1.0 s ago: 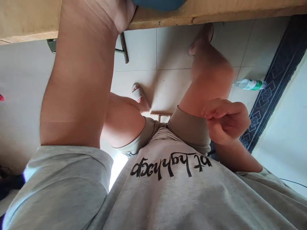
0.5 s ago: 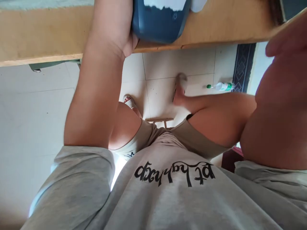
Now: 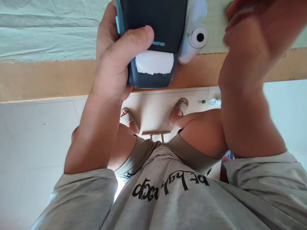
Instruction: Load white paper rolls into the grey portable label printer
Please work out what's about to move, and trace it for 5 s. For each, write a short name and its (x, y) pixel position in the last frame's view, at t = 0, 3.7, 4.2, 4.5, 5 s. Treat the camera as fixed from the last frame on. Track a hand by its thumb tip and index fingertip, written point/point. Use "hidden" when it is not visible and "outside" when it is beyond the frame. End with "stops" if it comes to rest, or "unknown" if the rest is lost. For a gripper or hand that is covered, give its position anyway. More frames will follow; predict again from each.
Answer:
grey portable label printer: (153, 38) (153, 24) (157, 24) stops
left hand: (149, 31)/(152, 10) (123, 2)/(143, 1) (135, 12)/(139, 21) (130, 10)/(140, 18) (133, 12)/(138, 21)

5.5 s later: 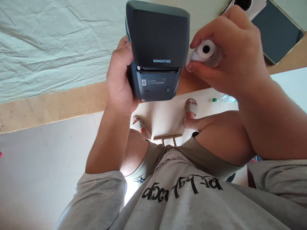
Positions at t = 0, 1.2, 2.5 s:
grey portable label printer: (157, 52) (156, 63) (158, 53)
white paper roll with narrow core: (203, 54) (177, 32) (162, 63)
left hand: (133, 43)/(145, 55) (134, 42)/(149, 46) (130, 56)/outside
right hand: (196, 69)/(194, 43) (186, 54)/(182, 20) (209, 30)/outside

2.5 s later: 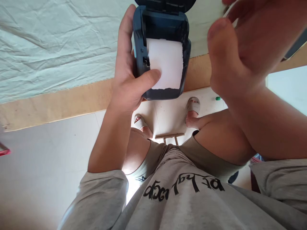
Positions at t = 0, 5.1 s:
grey portable label printer: (161, 48) (156, 60)
white paper roll with narrow core: (166, 59) (194, 46)
left hand: (132, 51)/outside (96, 21)/(168, 33)

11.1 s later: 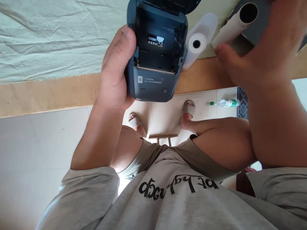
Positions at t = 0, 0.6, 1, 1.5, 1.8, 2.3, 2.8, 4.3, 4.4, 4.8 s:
grey portable label printer: (157, 51) (160, 50) (159, 51) (159, 48) (159, 47) (158, 46) (156, 63) (159, 53) (158, 54) (160, 55)
white paper roll with narrow core: (195, 47) (192, 53) (194, 56) (194, 57) (195, 56) (199, 46) (168, 33) hidden hidden hidden
left hand: (128, 24)/(145, 41) (130, 22)/(163, 30) (132, 27)/(161, 33) (131, 25)/(160, 30) (130, 25)/(151, 41) (132, 25)/(150, 41) (131, 28)/(151, 32) (151, 56)/(154, 37) (150, 56)/(152, 36) (127, 38)/(150, 47)
right hand: (224, 55)/(255, 2) (192, 70)/(194, 47) (191, 75)/(191, 50) (190, 73)/(191, 47) (192, 72)/(190, 46) (197, 65)/(210, 21) (175, 51)/(174, 26) (170, 64)/(179, 18) stops

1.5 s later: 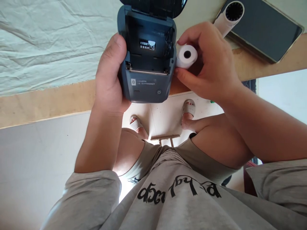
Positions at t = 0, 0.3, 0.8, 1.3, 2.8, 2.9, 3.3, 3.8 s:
grey portable label printer: (147, 52) (147, 51) (147, 50) (147, 66) (149, 56) (147, 57) (149, 59) (149, 56)
white paper roll with narrow core: (186, 57) (187, 56) (189, 46) (157, 37) hidden hidden hidden hidden
left hand: (118, 33)/(146, 36) (117, 33)/(139, 46) (119, 33)/(139, 46) (118, 36)/(139, 38) (140, 60)/(143, 42) (139, 60)/(141, 41) (117, 45)/(139, 52) (120, 49)/(136, 54)
right hand: (183, 73)/(181, 48) (185, 72)/(180, 47) (187, 65)/(195, 22) (163, 54)/(161, 30) (159, 66)/(165, 22) stops

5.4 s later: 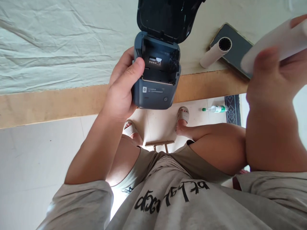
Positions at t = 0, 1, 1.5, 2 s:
white paper roll with narrow core: (273, 46) (186, 60) (186, 60) hidden
thin white paper roll with wide core: (216, 52) (216, 50) (215, 55) (169, 57)
right hand: (267, 54)/(263, 41) (213, 63)/(218, 35) (211, 68)/(216, 37) (183, 61)/(164, 53)

